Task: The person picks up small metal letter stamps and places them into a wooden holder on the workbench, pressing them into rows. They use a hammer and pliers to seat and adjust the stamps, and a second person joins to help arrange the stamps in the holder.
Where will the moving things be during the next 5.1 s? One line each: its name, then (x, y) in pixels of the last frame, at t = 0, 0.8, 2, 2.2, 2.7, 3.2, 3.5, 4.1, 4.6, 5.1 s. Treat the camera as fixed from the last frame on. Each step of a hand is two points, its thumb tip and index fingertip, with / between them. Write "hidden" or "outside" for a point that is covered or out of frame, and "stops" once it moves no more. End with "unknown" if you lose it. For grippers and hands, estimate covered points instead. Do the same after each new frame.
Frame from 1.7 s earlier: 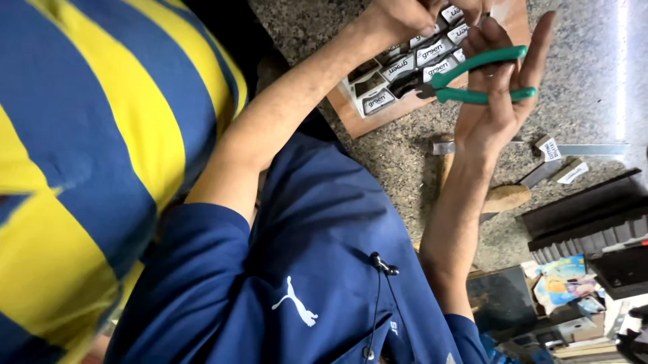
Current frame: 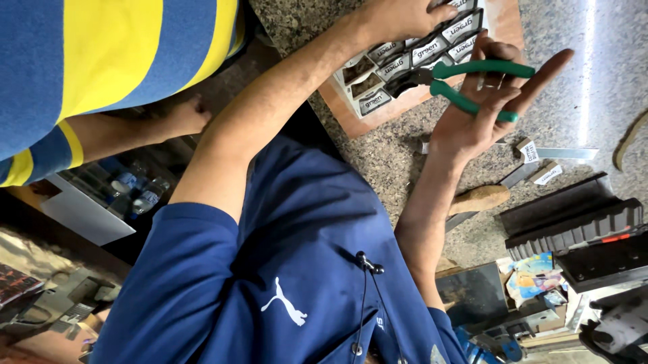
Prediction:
green-handled pliers: (458, 83) (437, 95) (357, 55) (356, 52) (368, 64) (359, 72) (362, 74) (359, 74) (360, 79) (345, 87)
wooden-handled hammer: (430, 151) (430, 151) (428, 168) (432, 172) (421, 154) (412, 152) (410, 161) (408, 161) (409, 164) (429, 186)
wooden holder board with labeled metal pieces: hidden (422, 50) (411, 74) stops
right hand: (508, 102)/(571, 57) (429, 104)/(423, 96) (411, 183)/(423, 180) (414, 187)/(425, 185) (406, 175)/(412, 174) (398, 170)/(410, 165) (392, 167)/(406, 162) (396, 187)/(407, 180) (396, 182)/(404, 183) (412, 197)/(423, 190)

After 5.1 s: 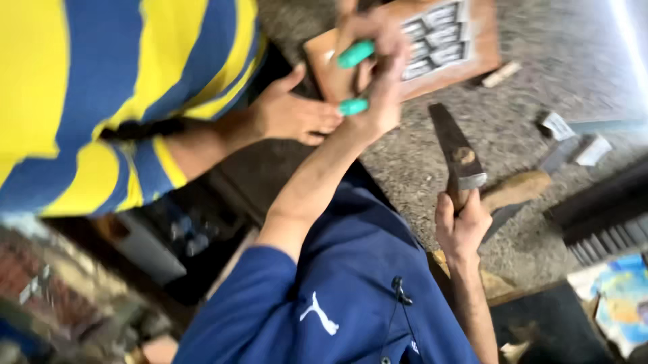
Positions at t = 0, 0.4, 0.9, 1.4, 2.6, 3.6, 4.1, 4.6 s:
green-handled pliers: (355, 78) (368, 65) (375, 62) (377, 71) (369, 76) (380, 49) (367, 53) (327, 77)
wooden-handled hammer: (461, 177) (471, 182) (473, 181) (473, 183) (449, 154) (472, 159) stops
left hand: (402, 58)/(399, 43) (396, 74)/(385, 48) (400, 75)/(388, 46) (400, 78)/(392, 53) (394, 77)/(382, 67) (389, 55)/(374, 10) (341, 67)/(326, 17) (341, 73)/(322, 63)
right hand: (444, 190)/(456, 183) (453, 200)/(464, 203) (457, 200)/(465, 206) (456, 199)/(467, 200) (429, 173)/(444, 174) (460, 179)/(456, 188) (456, 182)/(456, 188) (458, 175)/(456, 186)

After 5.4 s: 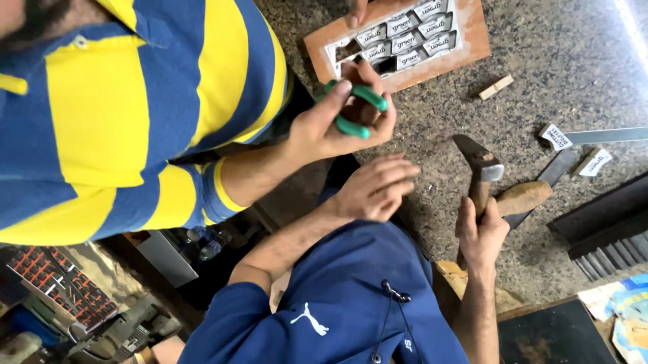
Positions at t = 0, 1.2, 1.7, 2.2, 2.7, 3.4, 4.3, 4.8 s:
wooden-handled hammer: (481, 184) (451, 184) (442, 178) stops
left hand: (397, 167)/(397, 167) (379, 157)/(383, 151) (370, 157)/(377, 150) (367, 159)/(374, 152) (365, 161)/(372, 154) (381, 161)/(388, 155) (377, 156)/(385, 150) (376, 155)/(384, 149)
right hand: (466, 198)/(471, 212) (443, 199)/(464, 200) (430, 192)/(451, 188) (429, 188)/(449, 181) (426, 189)/(448, 182) (424, 188)/(443, 182) stops

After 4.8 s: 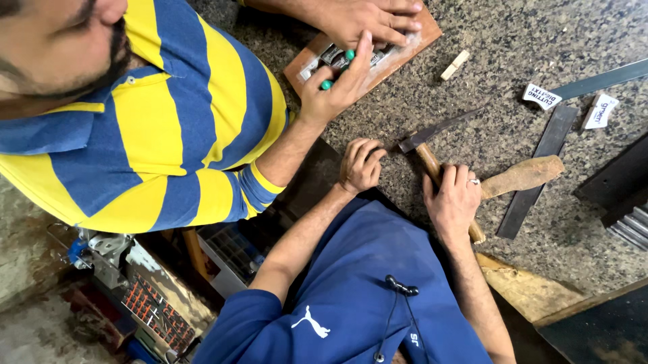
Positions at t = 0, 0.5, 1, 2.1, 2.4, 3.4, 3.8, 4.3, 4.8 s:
left hand: (378, 158)/(383, 150) (378, 157)/(383, 150) (377, 156)/(382, 148) (361, 98)/(367, 86) (376, 87)/(382, 66) (388, 43)/(396, 34) (397, 19)/(386, 9) (386, 20)/(378, 14) (357, 31)/(350, 31)
right hand: (426, 177)/(445, 168) (426, 174)/(446, 167) (427, 175)/(446, 167) (427, 176)/(446, 167) (432, 175)/(451, 167) (447, 165)/(465, 158) stops

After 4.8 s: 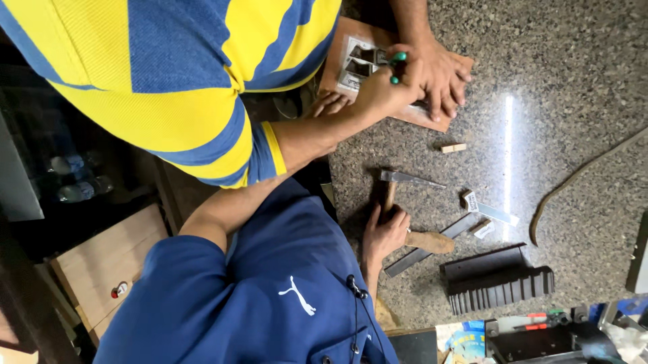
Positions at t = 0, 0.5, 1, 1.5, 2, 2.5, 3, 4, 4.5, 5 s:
left hand: (405, 61)/(401, 55) (415, 94)/(417, 101) (337, 125)/(344, 108) (330, 122)/(341, 103) (328, 119)/(339, 101) (328, 118)/(342, 100) (330, 121)/(344, 100) (332, 121)/(344, 100) (328, 121)/(343, 100) (325, 120)/(340, 98)
right hand: (378, 204)/(393, 208) (378, 204)/(393, 206) (375, 204)/(390, 208) (371, 206)/(387, 208) (370, 205)/(386, 207) (368, 198)/(394, 199) (370, 152)/(447, 143) (393, 104)/(404, 78) (385, 140)/(415, 119) (370, 187)/(397, 176)

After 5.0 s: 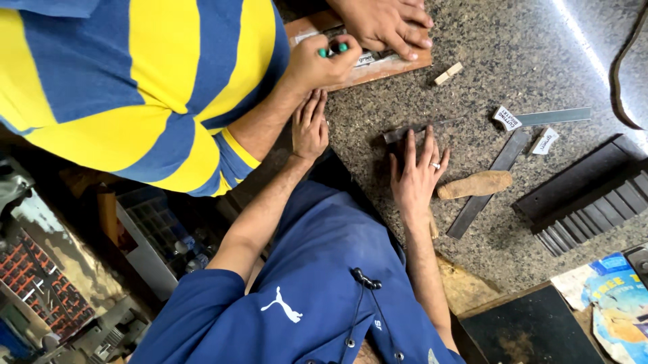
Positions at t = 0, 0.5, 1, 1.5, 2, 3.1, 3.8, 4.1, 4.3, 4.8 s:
green-handled pliers: (333, 50) (333, 50) (333, 50) (333, 50) (333, 50) outside (430, 63) outside stops
wooden holder board with labeled metal pieces: (356, 43) (356, 43) (356, 43) (356, 43) (356, 43) (356, 43) (364, 28) (365, 21) (364, 18) outside
left hand: (323, 117)/(325, 91) (323, 113)/(325, 87) (325, 115)/(326, 89) (325, 115)/(327, 89) (328, 116)/(330, 96) (325, 91)/(319, 54) (345, 90)/(341, 41) (347, 85)/(345, 38) (345, 78)/(342, 36) (342, 55)/(341, 19)
right hand: (393, 155)/(413, 131) (394, 152)/(412, 129) (395, 155)/(413, 131) (396, 156)/(414, 132) (396, 156)/(415, 132) (332, 71)/(317, 65) (434, 141)/(470, 129) (397, 86)/(401, 61) (388, 87)/(405, 66) (472, 85)/(490, 68)

